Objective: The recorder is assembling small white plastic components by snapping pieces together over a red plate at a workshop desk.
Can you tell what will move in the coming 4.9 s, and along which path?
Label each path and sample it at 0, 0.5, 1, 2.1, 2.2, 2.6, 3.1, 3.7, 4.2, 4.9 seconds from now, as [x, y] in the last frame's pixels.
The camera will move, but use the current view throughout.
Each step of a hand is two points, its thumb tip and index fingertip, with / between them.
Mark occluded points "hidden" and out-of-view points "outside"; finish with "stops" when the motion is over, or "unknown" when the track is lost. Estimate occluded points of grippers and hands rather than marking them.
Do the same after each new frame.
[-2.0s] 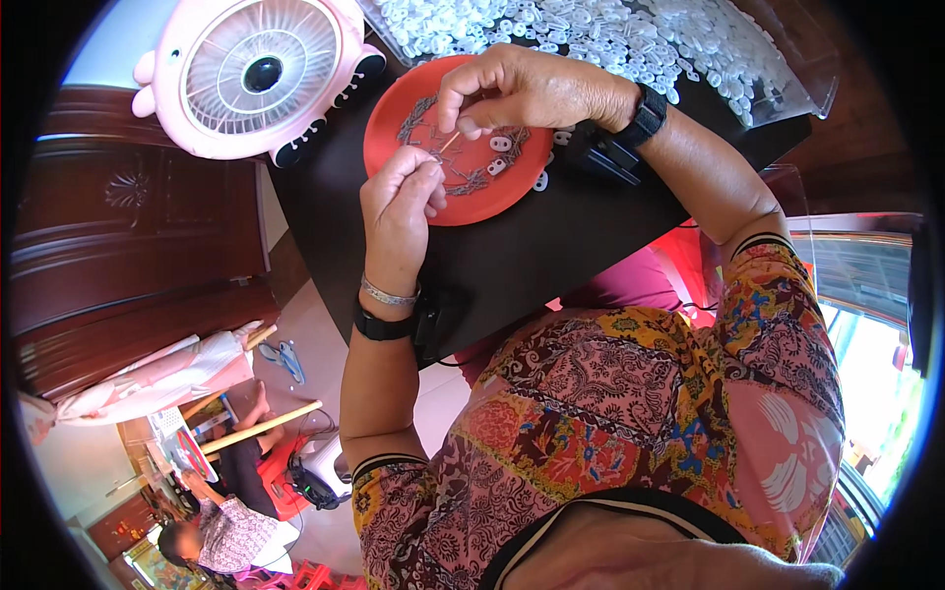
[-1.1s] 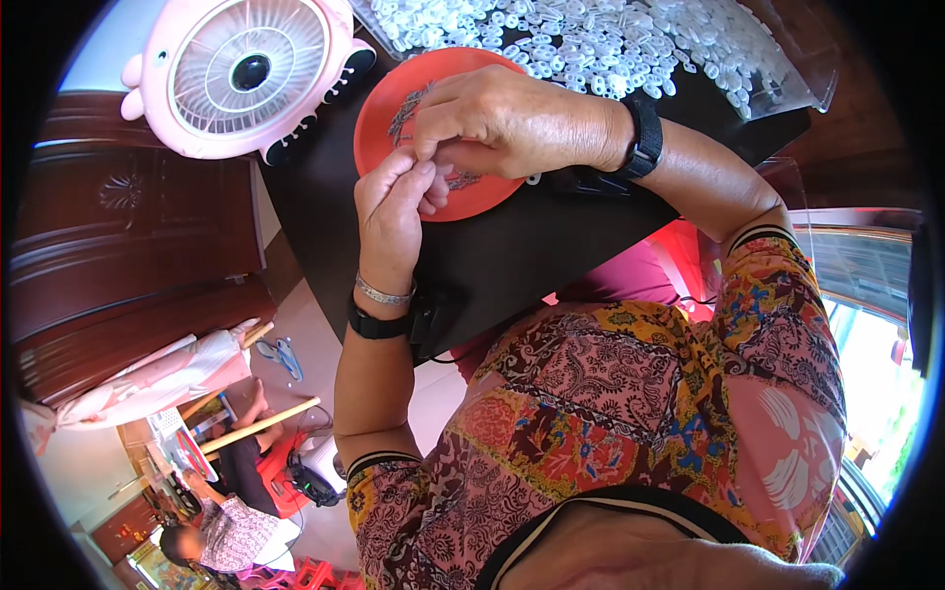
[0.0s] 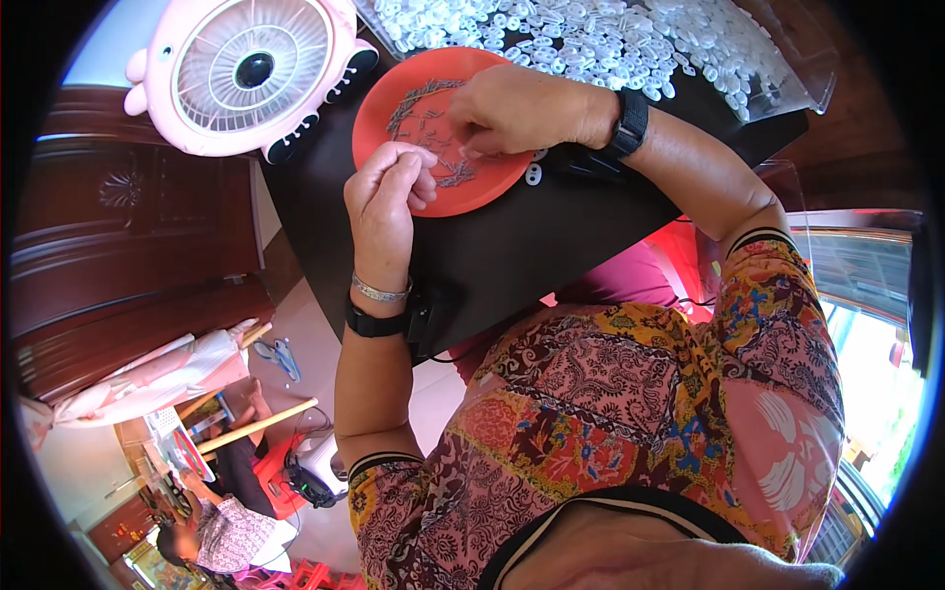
thin metal pin: hidden hidden hidden [423, 149] [423, 149] [426, 155] [405, 142] [411, 140] [407, 140] [417, 145]
white oval plastic piece: [492, 134] [492, 134] [492, 134] [492, 134] [492, 134] [492, 134] [492, 134] [454, 132] [421, 141] [419, 128]
left hand: [411, 155]/[433, 161] [425, 152]/[436, 165] [413, 160]/[426, 172] [417, 163]/[432, 176] [419, 162]/[434, 175] [424, 165]/[441, 173] [398, 156]/[412, 167] [405, 155]/[420, 168] [401, 154]/[423, 159] [410, 156]/[424, 175]
right hand: [475, 152]/[476, 134] [433, 149]/[436, 140] [435, 151]/[428, 146] [417, 138]/[436, 159] [417, 138]/[436, 159] [420, 149]/[437, 159] [452, 82]/[459, 79] [466, 131]/[460, 122] [429, 137]/[426, 135] [428, 124]/[417, 125]

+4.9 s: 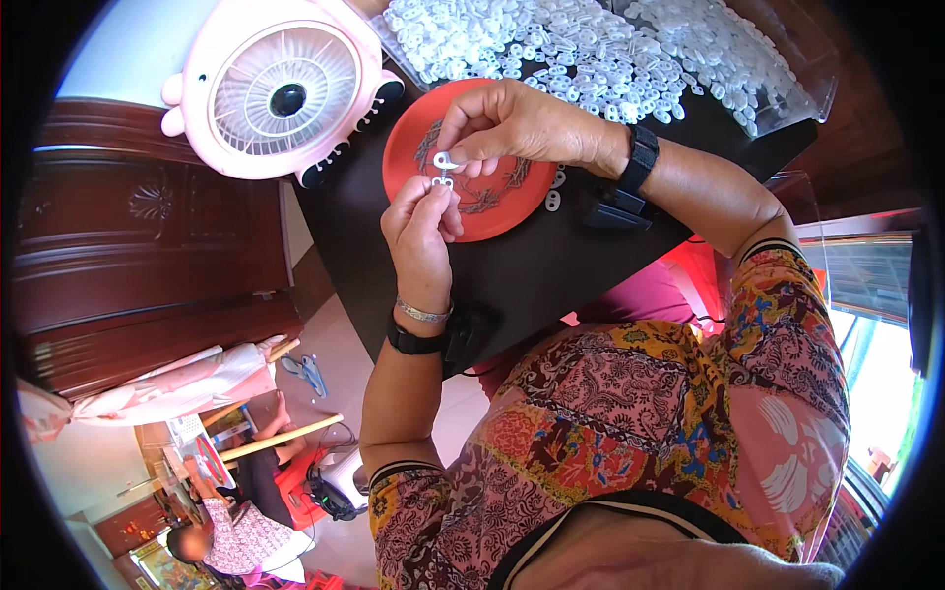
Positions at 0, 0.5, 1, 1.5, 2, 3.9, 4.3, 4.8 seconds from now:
left hand: [438, 184]/[451, 202] [442, 185]/[451, 203] [444, 185]/[454, 202] [436, 186]/[456, 193] [431, 183]/[457, 185] [423, 187]/[453, 183] [452, 188]/[473, 191] [419, 191]/[444, 190]
right hand: [454, 155]/[443, 156] [454, 164]/[447, 160] [455, 168]/[449, 166] [458, 192]/[441, 176] [460, 194]/[446, 171] unknown

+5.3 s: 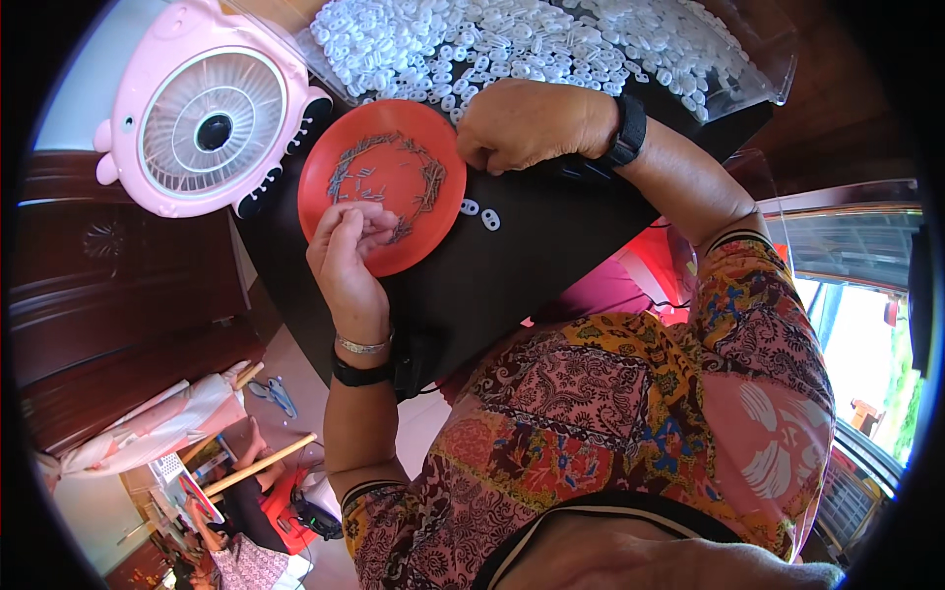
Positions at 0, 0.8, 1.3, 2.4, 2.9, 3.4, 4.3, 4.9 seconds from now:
white oval plastic piece: hidden [410, 200] [397, 203] [383, 201] [385, 201] [390, 201] [400, 201] [400, 205]
left hand: [345, 211]/[373, 207] [417, 211]/[421, 220] [397, 203]/[412, 212] [379, 206]/[398, 211] [383, 206]/[399, 211] unknown
right hand: [497, 169]/[493, 159] [417, 190]/[402, 188] [423, 207]/[419, 196] [441, 183]/[434, 173] [423, 177]/[408, 179] [423, 184]/[409, 186] [406, 190]/[393, 184] [407, 196]/[400, 194]

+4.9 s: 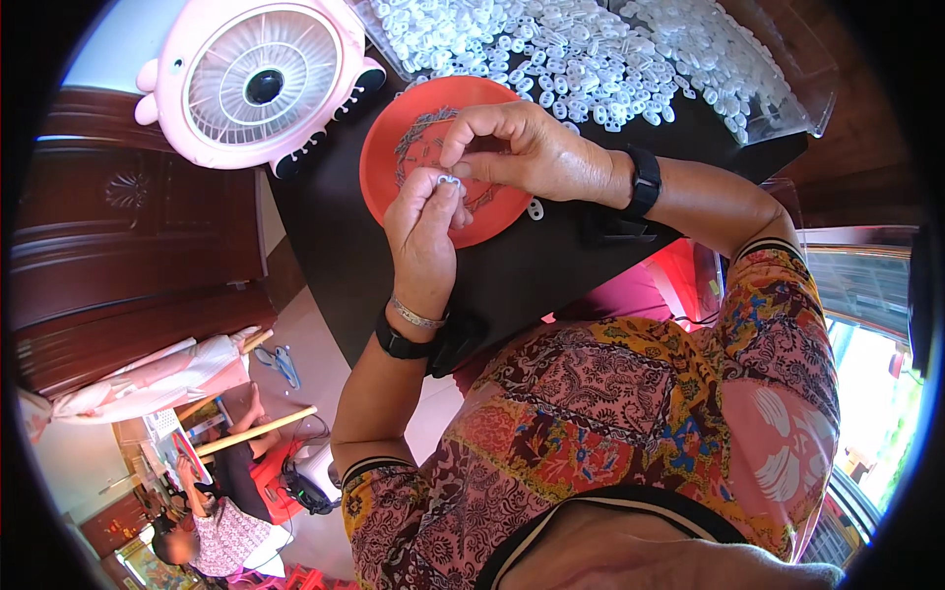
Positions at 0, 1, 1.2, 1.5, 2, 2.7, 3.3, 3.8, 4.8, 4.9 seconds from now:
white oval plastic piece: [449, 180] [441, 178] [432, 169] [420, 161] [428, 158] [440, 155] [453, 161] [467, 154] [459, 136] [460, 135]
left hand: [449, 182]/[461, 193] [441, 180]/[452, 190] [429, 174]/[446, 183] [418, 163]/[434, 169] unknown
right hand: [458, 172]/[451, 169] [480, 94]/[461, 90] [506, 88]/[495, 87] [509, 157]/[499, 148] [485, 151]/[482, 140] [462, 131]/[460, 136] [458, 145]/[463, 156] [468, 141]/[476, 148] [556, 178]/[574, 164] [555, 176]/[573, 163]

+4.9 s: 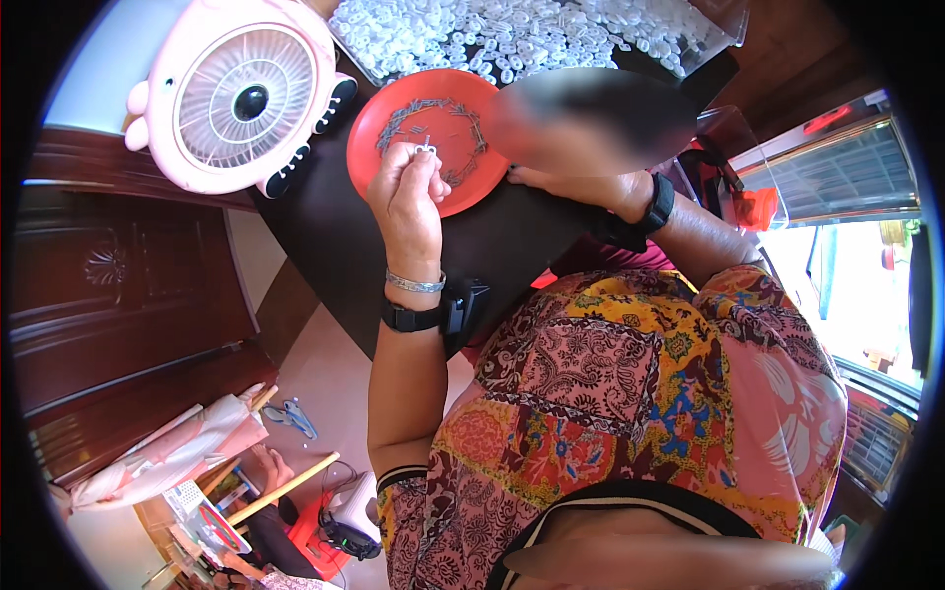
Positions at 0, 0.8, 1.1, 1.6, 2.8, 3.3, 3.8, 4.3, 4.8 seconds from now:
white oval plastic piece: [425, 150] [441, 148] [404, 149] [419, 152] [420, 150] [429, 155] stops
thin metal pin: [427, 142] [442, 139] [403, 140] [418, 143] [418, 142] [430, 147] [431, 147] [432, 148] hidden
white oval plastic piece: hidden [455, 113] [421, 135] [427, 134] [441, 132] [433, 128] [434, 131] [433, 131] [428, 147]
left hand: [423, 152]/[437, 162] [433, 153]/[450, 160] [397, 152]/[419, 156] [410, 154]/[428, 160] [412, 155]/[431, 165] [425, 158]/[441, 169] stops
right hand: [517, 173]/[530, 158] [464, 110]/[451, 109] [431, 128]/[427, 126] [441, 136]/[434, 130] [440, 133]/[434, 137] [441, 128]/[429, 127] [442, 128]/[431, 129] [441, 128]/[429, 130] [438, 145]/[427, 144]

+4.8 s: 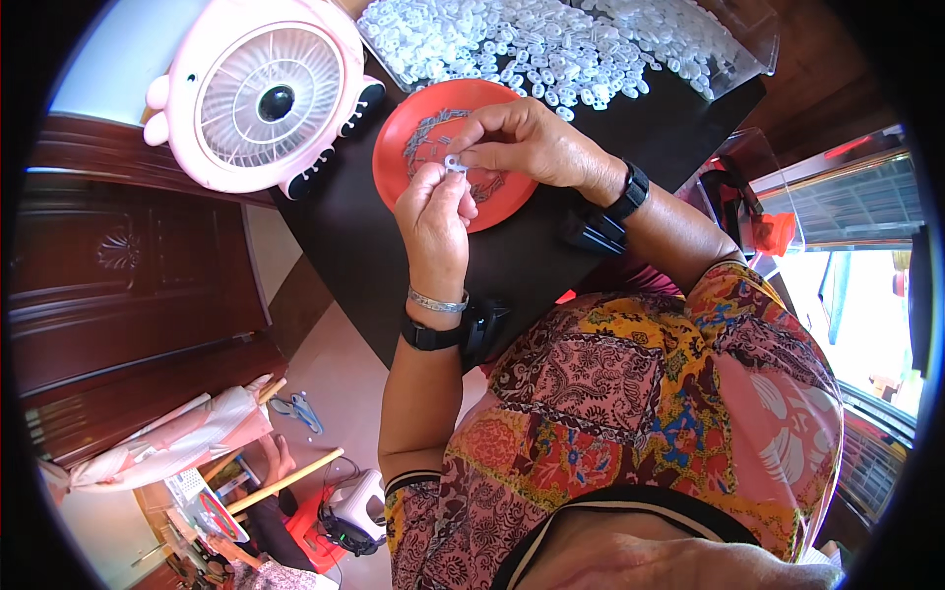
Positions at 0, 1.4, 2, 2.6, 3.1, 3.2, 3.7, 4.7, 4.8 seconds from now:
white oval plastic piece: hidden hidden hidden hidden hidden hidden [554, 83] [433, 156] [433, 157]
left hand: [454, 173]/[467, 182] [437, 167]/[460, 164] [438, 171]/[464, 171] [429, 169]/[455, 177] [436, 161]/[459, 168] [440, 159]/[462, 167] [442, 158]/[463, 167] [441, 159]/[453, 159] [440, 160]/[452, 161]
right hand: [464, 160]/[453, 158] [459, 197]/[442, 161] [463, 186]/[453, 171] [539, 44]/[539, 21] [579, 53]/[579, 46] [580, 102]/[576, 98] [557, 88]/[561, 85] [441, 151]/[436, 140] [441, 152]/[435, 142]

